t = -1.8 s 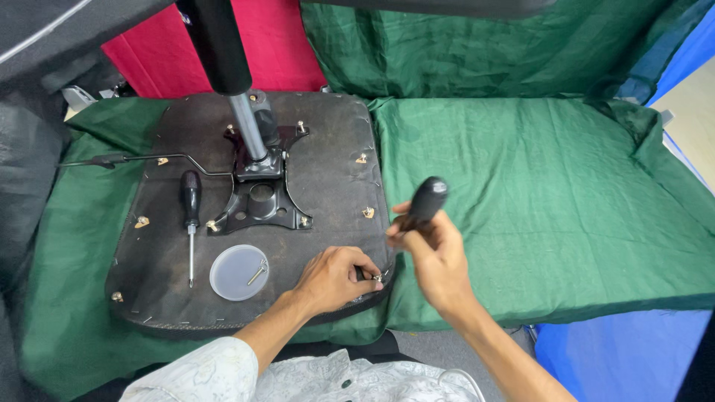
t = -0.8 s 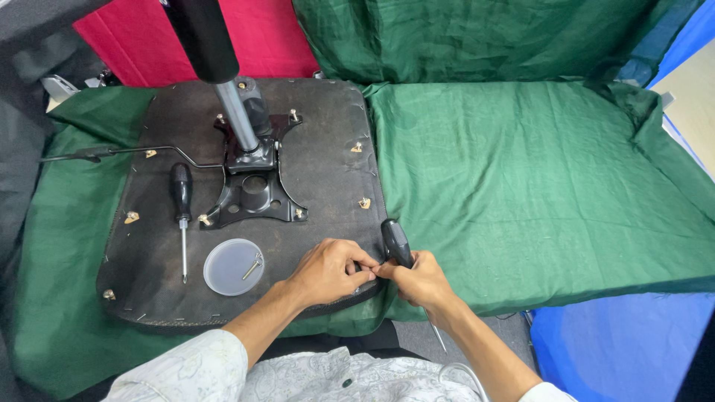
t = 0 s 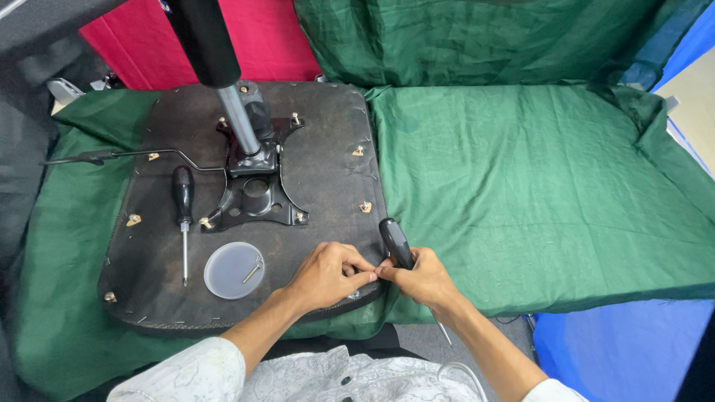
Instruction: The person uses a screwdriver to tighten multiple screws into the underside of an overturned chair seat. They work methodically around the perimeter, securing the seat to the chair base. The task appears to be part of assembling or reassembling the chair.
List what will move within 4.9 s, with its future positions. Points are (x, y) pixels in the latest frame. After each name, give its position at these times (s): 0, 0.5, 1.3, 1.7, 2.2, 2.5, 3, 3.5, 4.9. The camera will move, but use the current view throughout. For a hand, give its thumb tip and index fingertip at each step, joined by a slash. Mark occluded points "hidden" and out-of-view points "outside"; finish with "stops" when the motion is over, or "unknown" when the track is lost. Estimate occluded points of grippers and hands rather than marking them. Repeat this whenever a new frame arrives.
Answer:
black-handled screwdriver: (401, 252) (395, 245) (330, 155) (319, 159) (314, 160) (311, 158) (308, 157) (304, 153) (322, 203)
left hand: (372, 277)/(370, 271) (375, 280)/(364, 273) (309, 224)/(302, 212) (310, 222)/(305, 214) (309, 219)/(302, 211) (310, 220)/(305, 214) (311, 220)/(304, 214) (310, 219)/(304, 214) (305, 221)/(307, 212)
right hand: (382, 271)/(387, 276) (376, 260)/(374, 256) (316, 159)/(315, 152) (300, 167)/(304, 176) (294, 167)/(299, 179) (293, 163)/(297, 176) (290, 165)/(297, 178) (285, 168)/(304, 154) (314, 211)/(316, 221)

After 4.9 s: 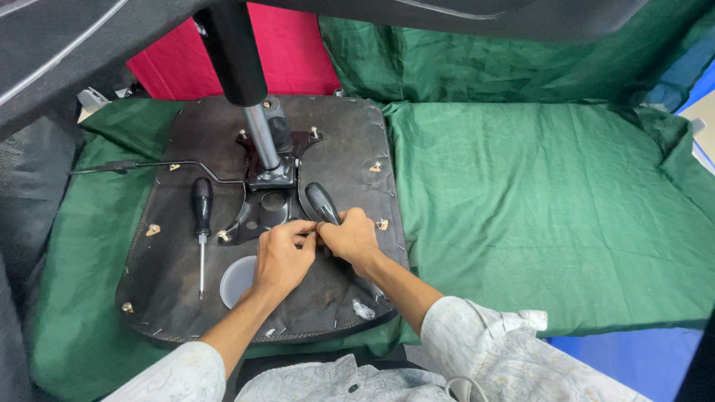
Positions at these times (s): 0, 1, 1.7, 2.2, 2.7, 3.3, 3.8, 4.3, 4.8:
black-handled screwdriver: (330, 217) (336, 214) (335, 213) (339, 211) (385, 171) (417, 161) (409, 159) (400, 163) (416, 160)
left hand: (312, 234)/(314, 225) (318, 234)/(318, 220) (321, 233)/(319, 220) (319, 229)/(315, 226) (363, 229)/(363, 210) (389, 231)/(384, 215) (387, 221)/(383, 216) stops
right hand: (321, 225)/(323, 235) (323, 223)/(331, 235) (322, 224)/(330, 235) (324, 221)/(327, 232) (372, 179)/(368, 184) (397, 161)/(401, 163) (388, 153)/(389, 168) (377, 152)/(383, 177) (395, 167)/(404, 168)

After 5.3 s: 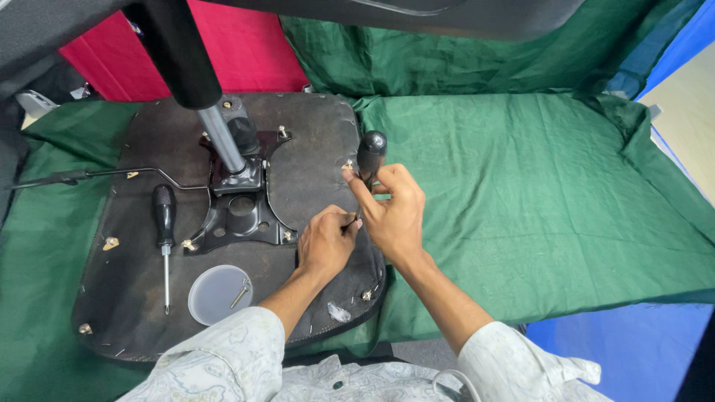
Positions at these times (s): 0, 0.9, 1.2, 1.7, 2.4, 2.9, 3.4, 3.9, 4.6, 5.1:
black-handled screwdriver: (368, 171) (387, 160) (382, 198) (376, 210) (377, 220) (381, 219) (391, 206) (411, 174) (409, 175) (386, 168)
right hand: (348, 177)/(357, 169) (368, 153)/(367, 155) (366, 205)/(364, 215) (366, 221)/(364, 227) (362, 221)/(360, 221) (365, 223)/(363, 227) (377, 202)/(380, 215) (392, 163)/(394, 174) (400, 168)/(404, 167) (365, 166)/(378, 168)

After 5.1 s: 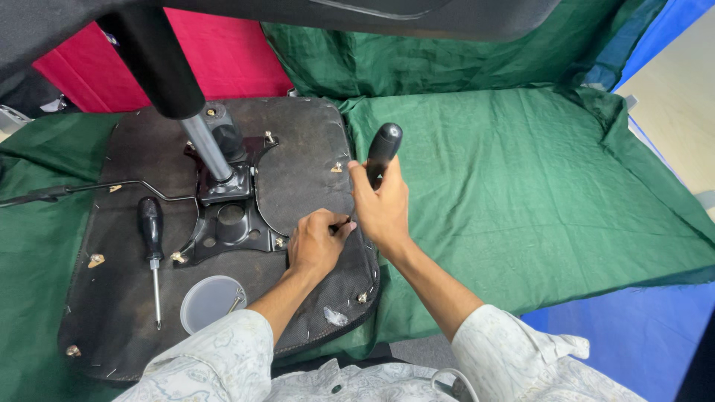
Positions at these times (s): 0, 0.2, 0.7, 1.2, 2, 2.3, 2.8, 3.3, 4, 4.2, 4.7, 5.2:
black-handled screwdriver: (377, 168) (360, 165) (356, 177) (348, 175) (356, 163) (368, 207) (374, 212) (375, 212) (376, 211) (375, 212) (379, 207) (396, 183)
right hand: (356, 167)/(368, 169) (343, 172)/(351, 163) (345, 185)/(347, 169) (332, 182)/(343, 173) (343, 174)/(352, 173) (355, 217)/(360, 218) (355, 223)/(364, 229) (355, 221)/(361, 228) (359, 219)/(362, 226) (359, 220)/(361, 226) (363, 206)/(365, 224) (374, 158)/(383, 182)

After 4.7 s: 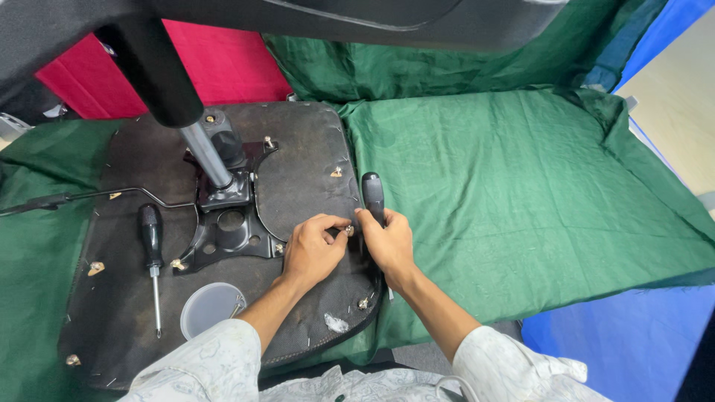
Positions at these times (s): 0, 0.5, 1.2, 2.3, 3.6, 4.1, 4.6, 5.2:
black-handled screwdriver: (377, 211) (393, 187) (367, 179) (376, 174) (388, 164) (371, 219) (369, 219) (365, 218)
right hand: (361, 210)/(363, 227) (370, 162)/(379, 186) (342, 169)/(343, 185) (357, 175)/(357, 178) (363, 162)/(370, 161) (356, 225)/(356, 236) (354, 225)/(356, 235) (352, 224)/(351, 233)

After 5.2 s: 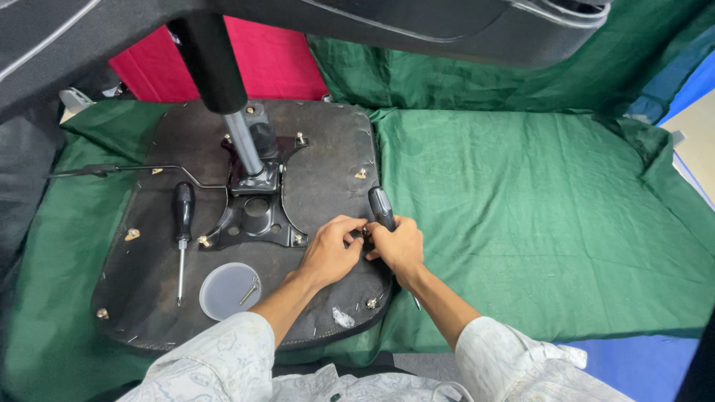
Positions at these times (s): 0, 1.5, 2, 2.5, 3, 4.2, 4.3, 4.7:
black-handled screwdriver: (385, 220) (402, 178) (390, 171) (392, 177) (383, 169) (303, 185) stops
left hand: (361, 241)/(364, 221) (360, 235)/(362, 216) (367, 231)/(365, 216) (368, 223)/(368, 216) (369, 225)/(363, 219) (296, 242)/(291, 234) stops
right hand: (372, 224)/(370, 233) (389, 178)/(386, 169) (371, 170)/(388, 168) (377, 178)/(382, 168) (373, 180)/(388, 163) (290, 195)/(301, 185) (289, 192)/(305, 186) (286, 191)/(299, 183)

